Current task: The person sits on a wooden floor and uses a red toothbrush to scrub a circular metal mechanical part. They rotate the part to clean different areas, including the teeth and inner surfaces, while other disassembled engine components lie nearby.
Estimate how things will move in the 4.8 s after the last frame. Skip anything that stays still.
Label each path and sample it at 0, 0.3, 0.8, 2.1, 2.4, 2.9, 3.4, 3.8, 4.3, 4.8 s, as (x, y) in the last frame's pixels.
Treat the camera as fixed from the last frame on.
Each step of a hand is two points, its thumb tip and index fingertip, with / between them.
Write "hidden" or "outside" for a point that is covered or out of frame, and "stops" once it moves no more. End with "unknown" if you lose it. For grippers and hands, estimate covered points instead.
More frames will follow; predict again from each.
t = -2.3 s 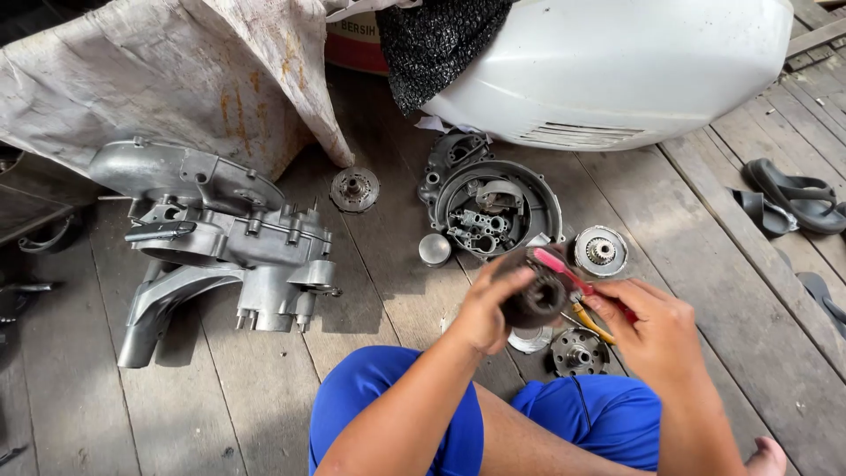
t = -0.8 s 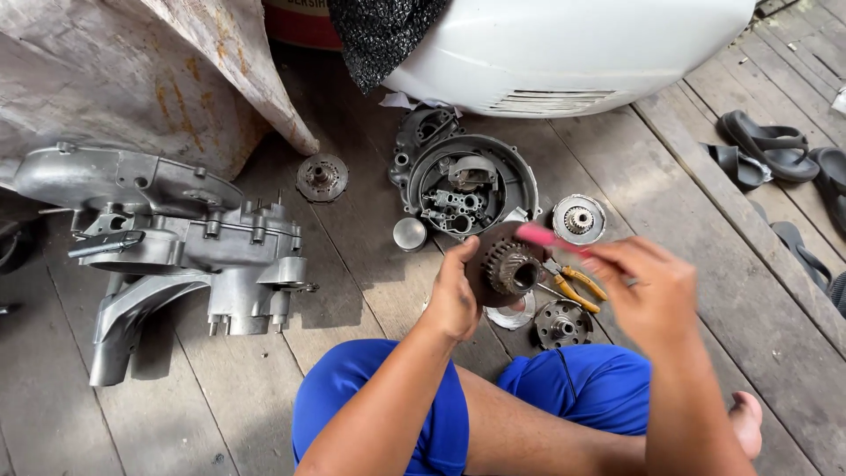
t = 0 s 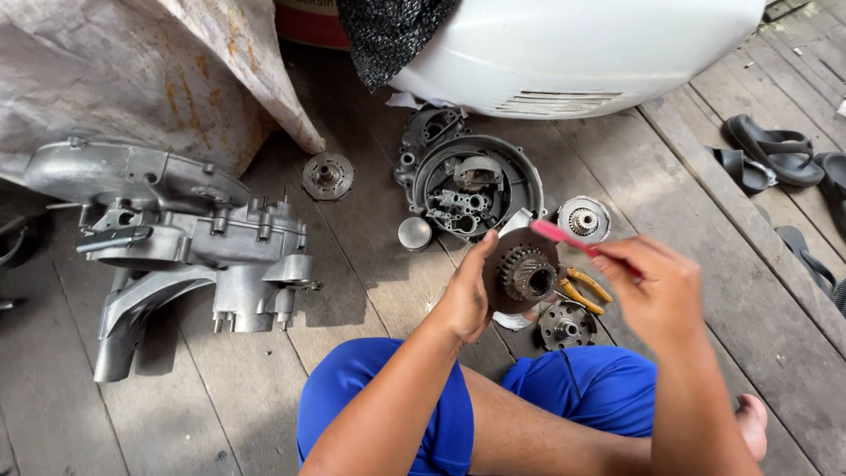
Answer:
round metal clutch gear disc: (522, 271) (496, 251) (482, 246) (466, 246) (466, 250) (482, 249) (483, 247) (484, 254) (490, 257) (495, 262)
red toothbrush: (584, 247) (562, 252) (561, 257) (528, 258) (530, 262) (499, 298) (524, 295) (563, 275) (552, 290) (550, 291)
left hand: (494, 230)/(547, 244) (461, 223)/(512, 215) (433, 227)/(491, 206) (414, 233)/(447, 198) (413, 234)/(458, 204) (435, 232)/(479, 200) (430, 234)/(482, 196) (441, 240)/(490, 201) (450, 242)/(494, 208) (450, 245)/(502, 211)
right hand: (592, 258)/(590, 251) (578, 261)/(574, 260) (577, 266)/(572, 265) (540, 280)/(541, 278) (545, 283)/(543, 282) (521, 315)/(523, 311) (552, 296)/(547, 290) (570, 285)/(567, 279) (573, 293)/(568, 279) (570, 286)/(570, 280)

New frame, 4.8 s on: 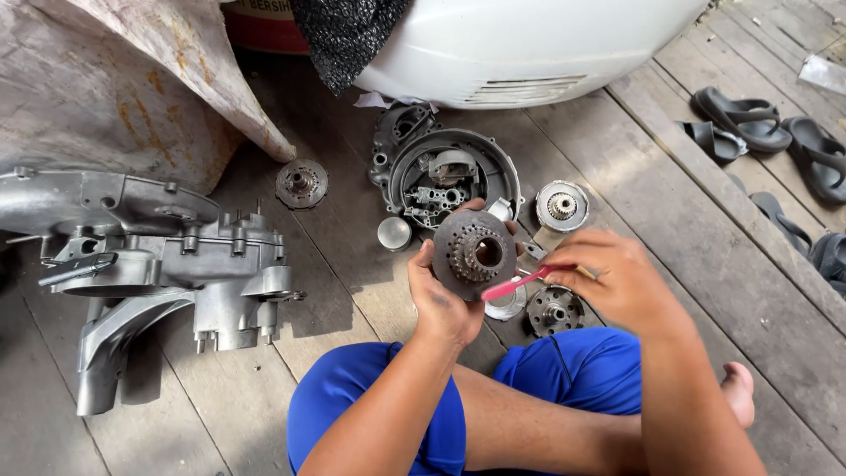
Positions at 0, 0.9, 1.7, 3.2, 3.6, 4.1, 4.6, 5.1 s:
round metal clutch gear disc: (473, 254) (458, 243) (480, 255) (449, 246) (437, 245) (447, 250) outside outside
red toothbrush: (530, 278) (537, 256) (545, 238) (498, 283) (514, 278) (520, 279) outside outside
left hand: (426, 240)/(476, 202) (406, 234)/(457, 190) (448, 227)/(502, 214) (394, 231)/(446, 204) (382, 231)/(437, 200) (391, 233)/(450, 202) outside/(189, 468) outside
right hand: (548, 271)/(548, 265) (544, 266)/(539, 258) (558, 250)/(556, 242) (516, 287)/(511, 278) (522, 290)/(524, 282) (522, 286)/(523, 279) outside outside

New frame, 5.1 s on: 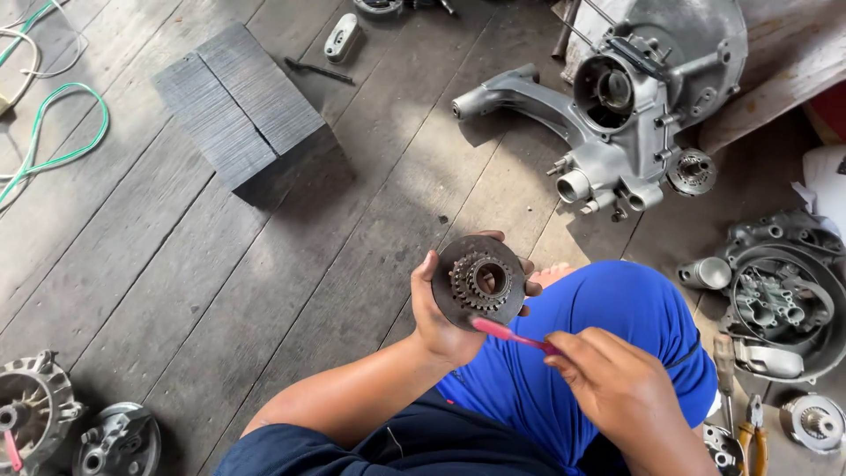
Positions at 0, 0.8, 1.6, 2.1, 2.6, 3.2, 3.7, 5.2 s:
round metal clutch gear disc: (478, 282) (672, 348) (812, 380) (790, 380) (782, 424) (777, 428) (757, 428) (779, 453)
red toothbrush: (524, 341) (685, 424) (780, 460) (812, 435) outside (832, 462) (831, 460) outside
left hand: (434, 252)/(501, 239) (645, 295)/(708, 314) (812, 329)/outside (777, 328)/(810, 362) (788, 389)/(821, 418) (784, 389)/(809, 420) (766, 382)/(778, 416) (792, 443)/(799, 440)
right hand: (554, 360)/(553, 341) (724, 437)/(726, 421) outside/(810, 464) (817, 452)/(819, 444) outside outside outside/(845, 471) outside

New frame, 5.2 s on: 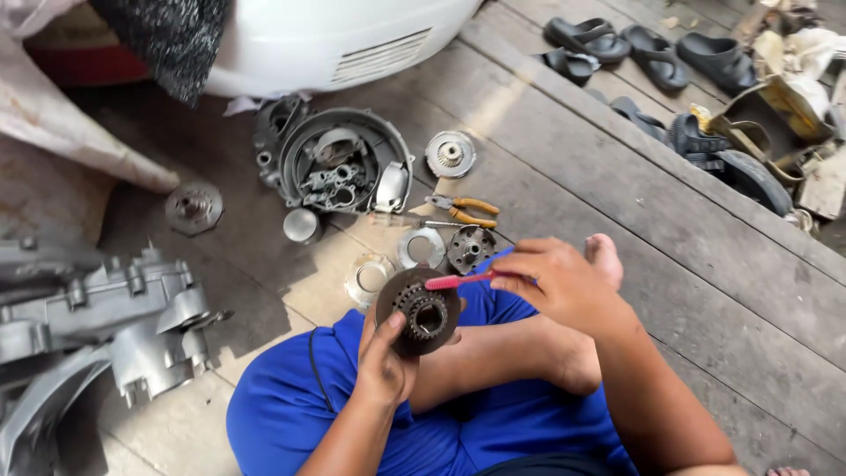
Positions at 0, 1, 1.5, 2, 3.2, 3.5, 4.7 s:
round metal clutch gear disc: (419, 311) (340, 286) hidden hidden (352, 220) (362, 220) (392, 235)
red toothbrush: (475, 278) (421, 252) (442, 258) (436, 276) (441, 224) (444, 213) (447, 206)
left hand: (403, 315)/(416, 272) (367, 301)/(330, 248) outside unknown
right hand: (492, 279)/(487, 270) (432, 262)/(430, 257) (454, 265)/(451, 258) (451, 280)/(454, 280) (463, 214)/(452, 204) (458, 206)/(459, 200) (449, 198)/(444, 202)

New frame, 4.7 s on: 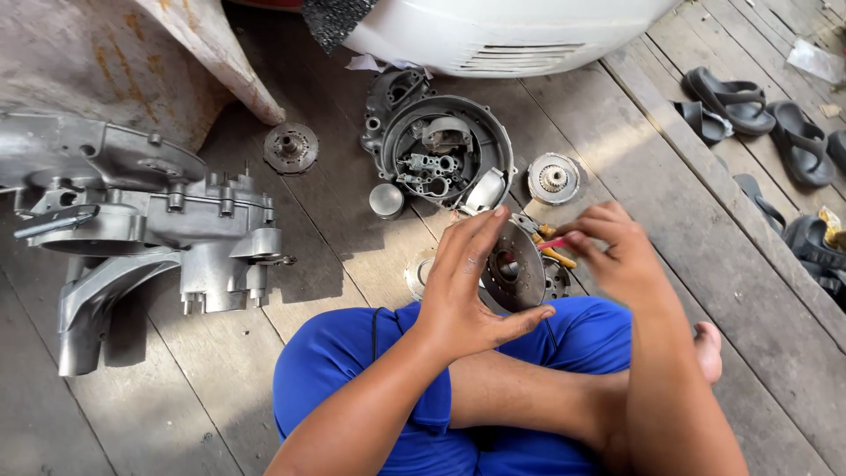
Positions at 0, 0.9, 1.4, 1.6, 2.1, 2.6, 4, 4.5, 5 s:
round metal clutch gear disc: (510, 266) (534, 276) (526, 280) (528, 282) (520, 282) (524, 279) (505, 262) (501, 254) (500, 252)
red toothbrush: (551, 243) (529, 269) (535, 259) (532, 258) (538, 246) (545, 241) (588, 236) (573, 237) (567, 237)
left hand: (554, 311)/(507, 212) (571, 316)/(546, 235) (564, 307)/(524, 226) (567, 307)/(527, 228) (563, 306)/(525, 224) (564, 314)/(533, 233) (545, 292)/(503, 209) (539, 280)/(493, 199) (542, 278)/(494, 199)
right hand: (558, 237)/(548, 238) (547, 219)/(551, 242) (554, 218)/(557, 236) (551, 219)/(555, 233) (550, 216)/(554, 229) (561, 216)/(573, 230) (604, 227)/(578, 239) (586, 230)/(565, 238) (581, 230)/(562, 239)

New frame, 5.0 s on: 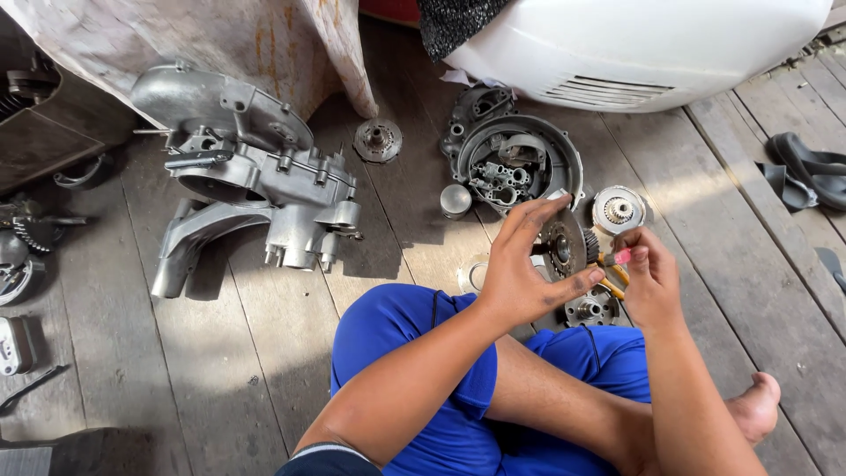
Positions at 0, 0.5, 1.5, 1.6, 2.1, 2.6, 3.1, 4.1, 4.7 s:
round metal clutch gear disc: (566, 246) (568, 246) (568, 249) (569, 247) (571, 251) (564, 245) (488, 325) (361, 469) (536, 295)
red toothbrush: (624, 257) (623, 256) (637, 260) (635, 258) (637, 259) (620, 265) (607, 325) (494, 373) (622, 273)
left hand: (603, 275)/(567, 198) (605, 278)/(571, 200) (598, 271)/(571, 199) (599, 272)/(572, 200) (601, 277)/(576, 203) (555, 247)/(572, 200) (492, 344)/(501, 258) outside/(368, 377) (538, 305)/(554, 232)
right hand: (640, 249)/(618, 259) (639, 249)/(617, 260) (654, 252)/(624, 255) (652, 252)/(622, 256) (652, 252)/(622, 256) (634, 254)/(616, 255) (618, 323)/(627, 304) (493, 372)/(521, 336) (622, 266)/(638, 266)

